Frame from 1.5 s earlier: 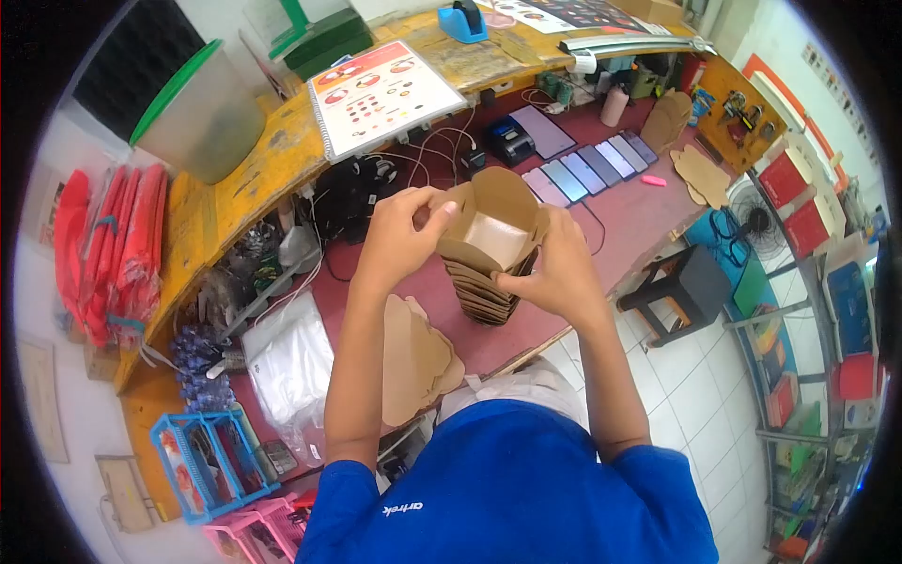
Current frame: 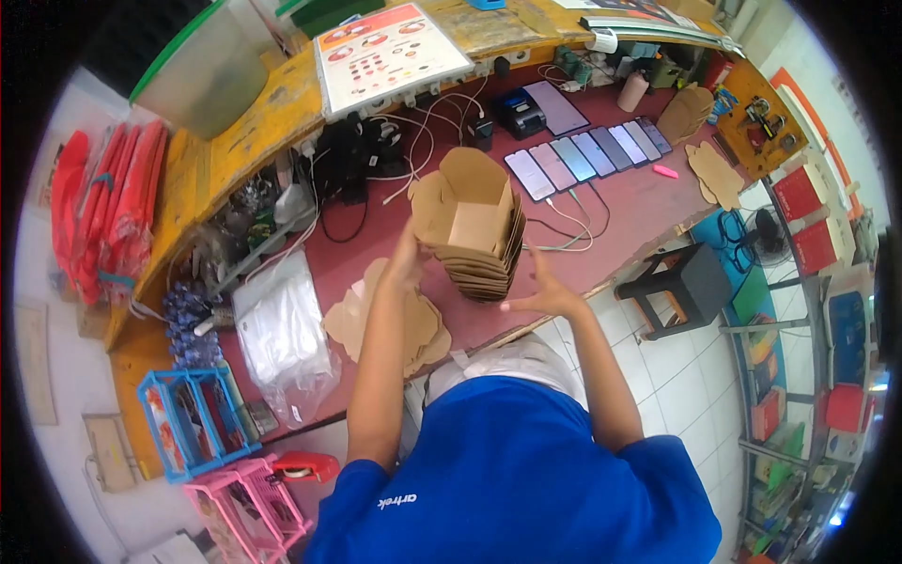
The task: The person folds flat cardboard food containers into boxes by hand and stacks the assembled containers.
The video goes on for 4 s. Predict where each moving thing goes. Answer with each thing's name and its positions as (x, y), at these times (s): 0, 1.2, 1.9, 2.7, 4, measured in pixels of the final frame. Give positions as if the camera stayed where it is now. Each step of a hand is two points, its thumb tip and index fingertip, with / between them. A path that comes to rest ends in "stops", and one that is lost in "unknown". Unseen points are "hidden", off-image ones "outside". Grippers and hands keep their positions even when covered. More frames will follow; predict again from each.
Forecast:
assembled brown cardboard food box: (465, 206) (441, 190) stops
stack of nested cardboard boxes: (481, 265) (478, 250) (467, 245) stops
foldable brown cardboard container blank: (385, 319) (385, 319) (373, 328) (369, 326) (300, 466)
left hand: (408, 210)/(438, 217) (399, 192)/(429, 172) (365, 365)/(349, 366) (377, 371)/(365, 368) (337, 495)/(313, 460)
right hand: (503, 305)/(528, 236) (477, 166)/(457, 156) (426, 333)/(426, 310) (422, 323)/(418, 297) (389, 454)/(345, 466)

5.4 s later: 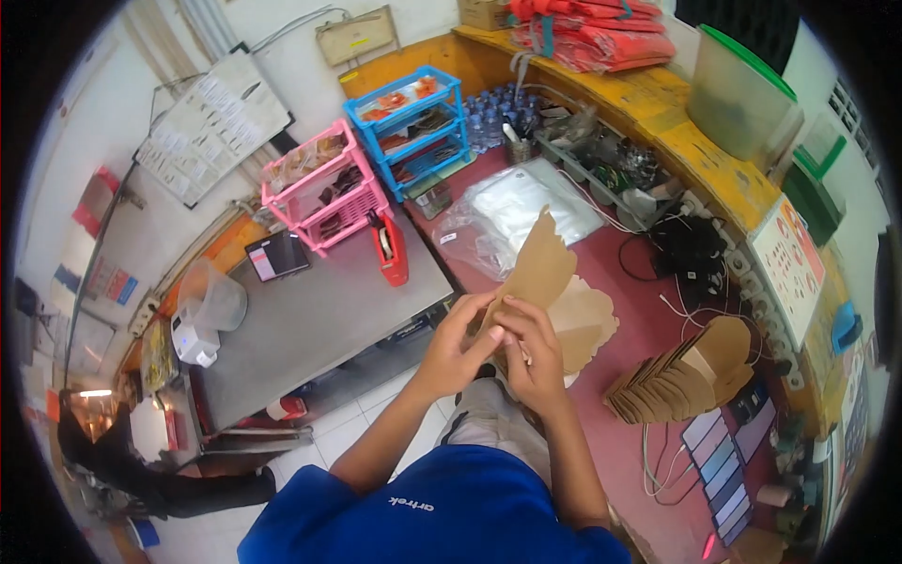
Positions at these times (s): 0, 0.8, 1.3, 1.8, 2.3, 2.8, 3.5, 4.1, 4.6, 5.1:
foldable brown cardboard container blank: (528, 282) (481, 336) (492, 373) (497, 348) (499, 329) (512, 277) (531, 267) (538, 267) (525, 264) (524, 283)
left hand: (497, 329)/(499, 296) (480, 344)/(479, 323) (492, 323)/(495, 322) (499, 318)/(508, 315) (473, 302)/(476, 286) (483, 300)/(498, 287) (509, 293)/(516, 269) (523, 311)/(534, 288) (507, 302)/(518, 282) (511, 316)/(517, 300)
right hand: (498, 342)/(499, 313) (492, 342)/(496, 323) (505, 333)/(506, 329) (522, 330)/(521, 320) (531, 338)/(522, 321) (516, 350)/(514, 342) (552, 325)/(561, 322) (555, 317)/(565, 310) (560, 317)/(565, 308) (544, 325)/(568, 303)

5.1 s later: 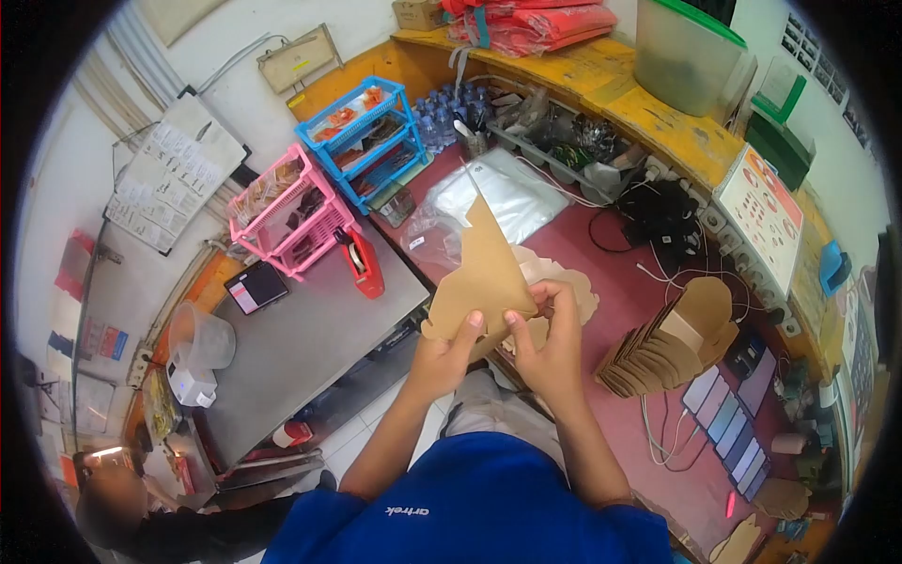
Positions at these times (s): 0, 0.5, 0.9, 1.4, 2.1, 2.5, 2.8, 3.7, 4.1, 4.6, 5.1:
foldable brown cardboard container blank: (481, 279) (458, 325) (467, 302) (476, 316) (455, 352) (444, 375) (442, 388) (464, 342) (471, 338) (490, 333) (494, 330)
left hand: (473, 314)/(478, 297) (448, 352)/(452, 326) (436, 352)/(425, 299) (463, 315)/(465, 308) (452, 341)/(445, 331) (438, 361)/(433, 347) (428, 372)/(429, 362) (445, 308)/(440, 294) (451, 334)/(463, 310) (484, 315)/(495, 300) (489, 316)/(501, 307)
right hand: (507, 317)/(527, 292) (481, 314)/(491, 265) (509, 305)/(509, 296) (477, 321)/(480, 288) (467, 337)/(465, 330) (463, 353)/(463, 352) (445, 367)/(451, 366) (483, 314)/(483, 308) (510, 308)/(511, 298) (535, 321)/(522, 307) (534, 320)/(524, 307)

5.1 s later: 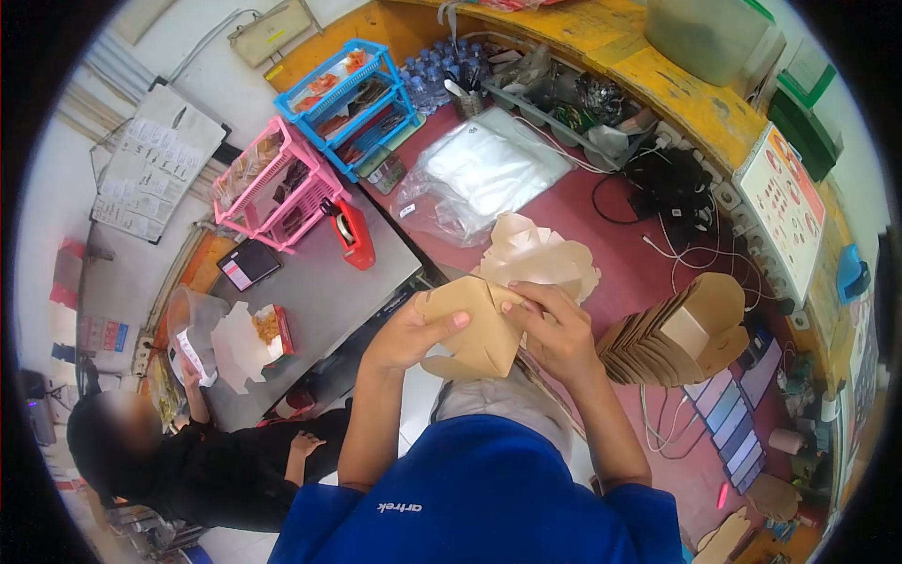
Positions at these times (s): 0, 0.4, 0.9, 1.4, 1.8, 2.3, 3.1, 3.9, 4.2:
foldable brown cardboard container blank: (471, 329) (471, 323) (486, 337) (486, 344) (473, 326) (516, 310) (530, 296) (510, 292) (508, 306)
left hand: (465, 313)/(481, 300) (471, 313)/(485, 296) (487, 324)/(501, 311) (489, 330)/(500, 317) (482, 344)/(482, 335) (515, 402)/(530, 393) (514, 319)/(523, 289) (505, 304)/(504, 273) (507, 297)/(509, 285)
right hand: (517, 318)/(505, 305) (521, 322)/(500, 304) (521, 318)/(518, 305) (515, 332)/(517, 321) (506, 349)/(508, 334) (587, 323)/(547, 273) (523, 333)/(547, 283) (512, 315)/(518, 289) (522, 308)/(525, 297)

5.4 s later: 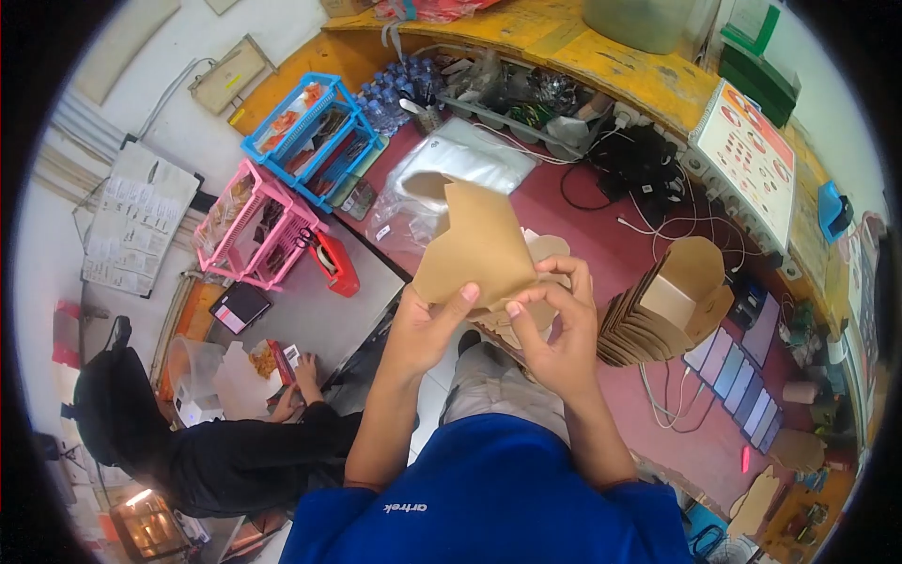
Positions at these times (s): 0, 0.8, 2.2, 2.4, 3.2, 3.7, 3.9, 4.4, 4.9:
foldable brown cardboard container blank: (474, 251) (466, 253) (492, 332) (499, 389) (532, 499) (630, 468) (629, 457) (610, 439) (618, 459)
left hand: (478, 288)/(484, 263) (488, 298)/(490, 271) (518, 362)/(520, 338) (523, 418)/(525, 391) (551, 510)/(554, 492) (597, 522)/(610, 471) (621, 472)/(619, 448) (587, 477)/(592, 458) (609, 466)/(607, 451)
right hand: (512, 309)/(516, 302) (518, 288)/(524, 280) (544, 346)/(549, 341) (546, 404)/(558, 405) (578, 499)/(592, 491) (648, 482)/(664, 474) (639, 486)/(648, 477) (641, 465)/(639, 451) (622, 462)/(634, 434)

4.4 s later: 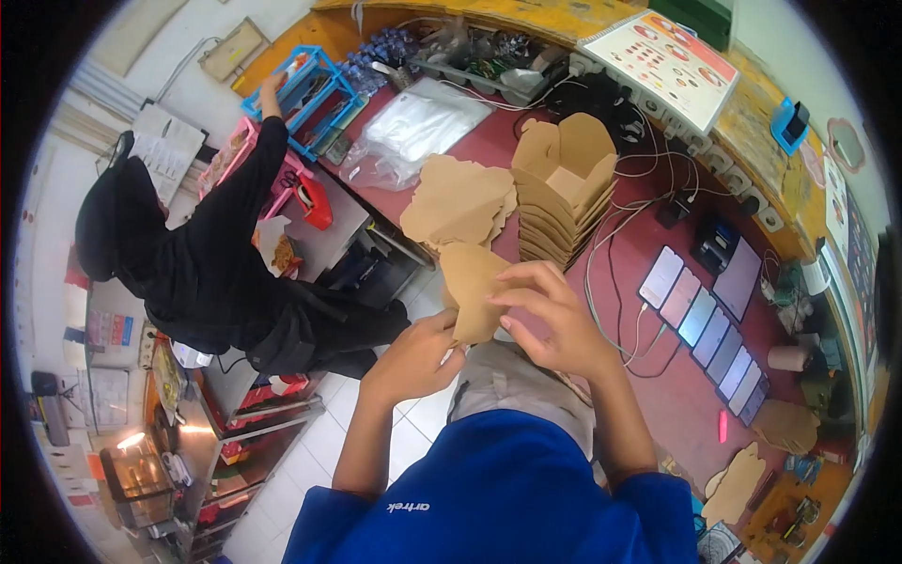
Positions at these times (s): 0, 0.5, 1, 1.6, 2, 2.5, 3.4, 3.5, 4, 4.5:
foldable brown cardboard container blank: (475, 293) (487, 320) (492, 325) (485, 320) (476, 272) (467, 326) (454, 332) (453, 332) (448, 328) (453, 322)
left hand: (463, 346)/(473, 330) (477, 327)/(473, 307) (487, 298)/(486, 290) (382, 260)/(419, 278) (434, 263)/(464, 260) (457, 327)/(474, 296) (456, 315)/(470, 289) (454, 317)/(469, 290) (459, 318)/(470, 297) (459, 323)/(465, 299)
right hand: (507, 323)/(496, 299) (493, 326)/(501, 290) (502, 307)/(500, 296) (524, 289)/(526, 287) (505, 330)/(490, 326) (512, 280)/(517, 275) (518, 326)/(487, 304) (516, 326)/(485, 304) (508, 321)/(471, 315) (494, 303)/(487, 282)

